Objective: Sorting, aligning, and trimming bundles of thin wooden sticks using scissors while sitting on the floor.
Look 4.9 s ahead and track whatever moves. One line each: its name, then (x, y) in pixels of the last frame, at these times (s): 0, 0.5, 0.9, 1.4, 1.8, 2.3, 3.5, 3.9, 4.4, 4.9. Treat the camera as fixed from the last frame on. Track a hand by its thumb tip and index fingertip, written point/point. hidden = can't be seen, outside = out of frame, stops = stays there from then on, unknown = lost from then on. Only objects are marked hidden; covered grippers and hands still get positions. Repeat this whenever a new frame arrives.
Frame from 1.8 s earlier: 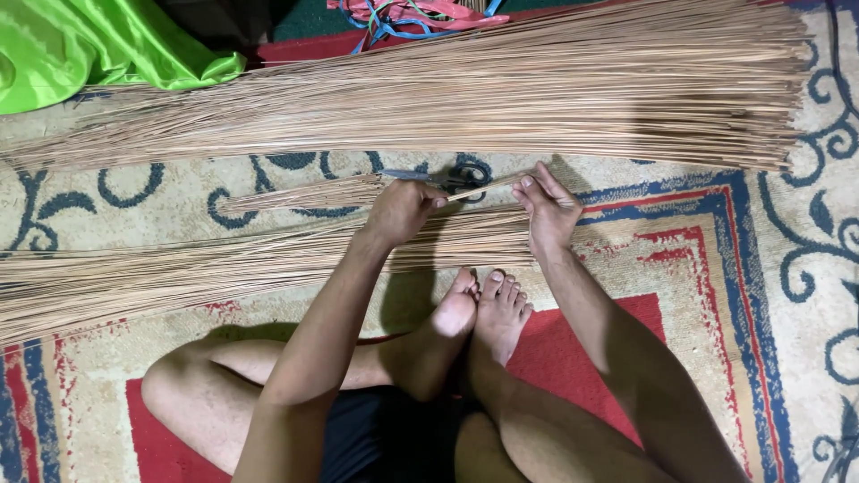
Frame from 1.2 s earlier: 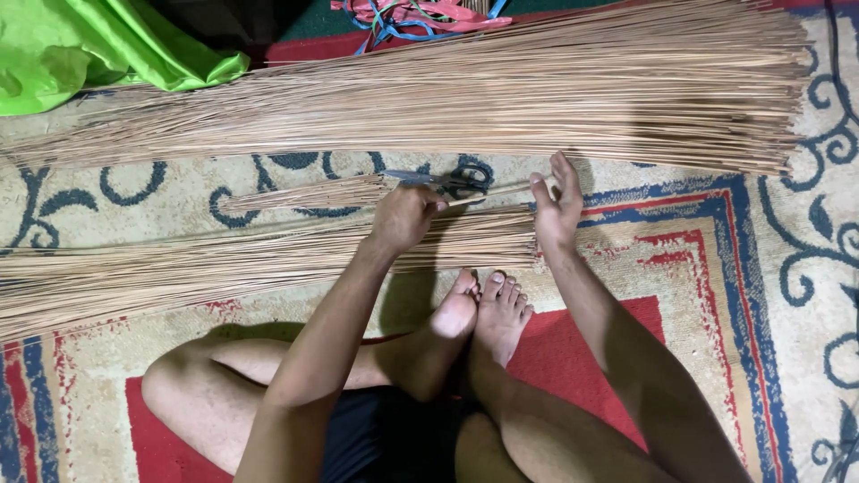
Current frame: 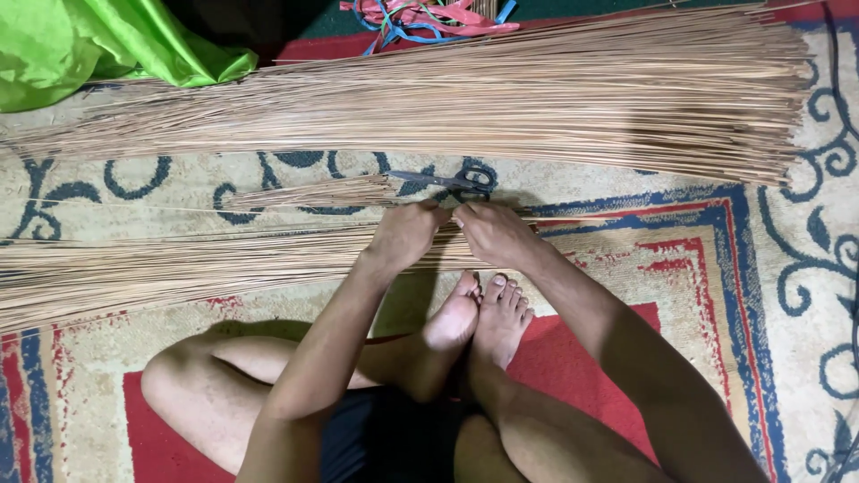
long thin wooden stick: (282, 212) (318, 215) (346, 229) (393, 221) (421, 221) (462, 227) (558, 242) (560, 236) (550, 242) (549, 246)
left hand: (439, 220)/(443, 228) (396, 217)/(398, 220) (431, 229)/(434, 233) (398, 227)/(402, 227) (408, 230)/(417, 232) (421, 245)/(427, 241) (402, 244)/(414, 239) (415, 245)/(405, 237) (379, 212)/(377, 191) (387, 215)/(384, 195)
right hand: (467, 225)/(465, 223) (508, 218)/(510, 218) (467, 231)/(468, 231) (500, 220)/(500, 222) (490, 228)/(487, 227) (482, 237)/(478, 234) (446, 243)/(443, 245) (439, 223)/(437, 227) (441, 225)/(439, 237) (444, 224)/(445, 237)

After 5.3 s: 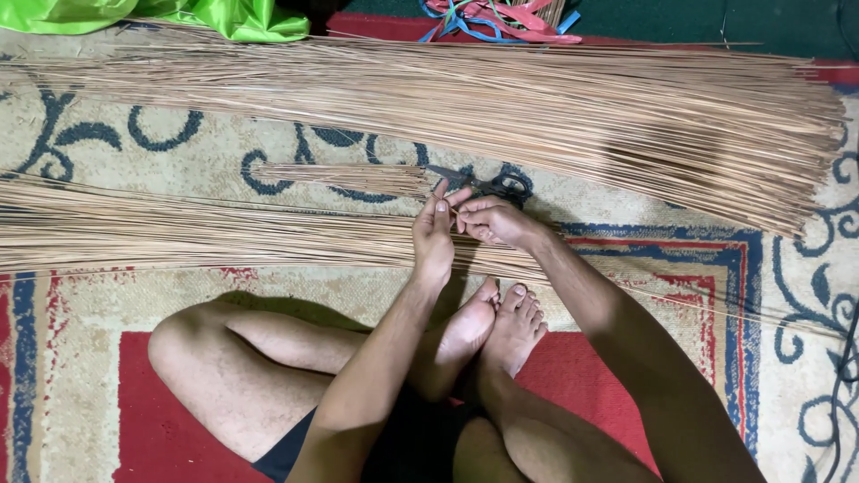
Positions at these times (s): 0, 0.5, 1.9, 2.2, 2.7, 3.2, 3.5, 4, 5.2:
long thin wooden stick: (570, 255) (580, 268) (496, 267) stops
black-handled scissors: (481, 182) (483, 183) (472, 197) (468, 198) (467, 199) (467, 200) (465, 200) (465, 201) (445, 202)
left hand: (441, 204)/(444, 179) (430, 210)/(438, 194) (445, 220)/(462, 210) (446, 222)/(463, 212) (446, 222)/(462, 213) (445, 223)/(461, 212) (444, 224)/(460, 213) (445, 223)/(461, 214) (439, 224)/(454, 213)
right hand: (464, 216)/(463, 228) (509, 205)/(516, 189) (498, 205)/(512, 204) (496, 209)/(514, 202) (492, 211)/(515, 204) (491, 211)/(515, 204) (493, 203)/(509, 206) (491, 210)/(512, 205) (469, 207)/(489, 202)

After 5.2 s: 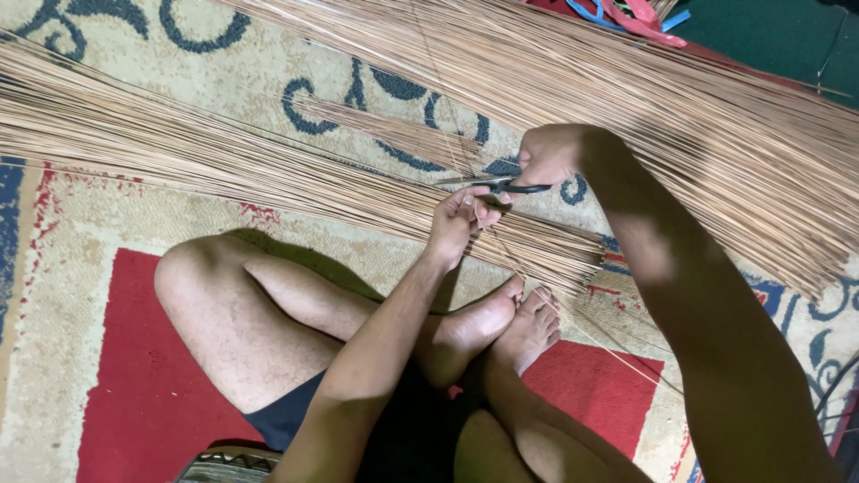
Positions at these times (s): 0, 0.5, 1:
long thin wooden stick: (515, 263) (557, 296) (565, 302)
black-handled scissors: (498, 184) (493, 162) (531, 167)
right hand: (519, 195)/(539, 193) (524, 177)/(537, 172) (558, 193)/(567, 180)

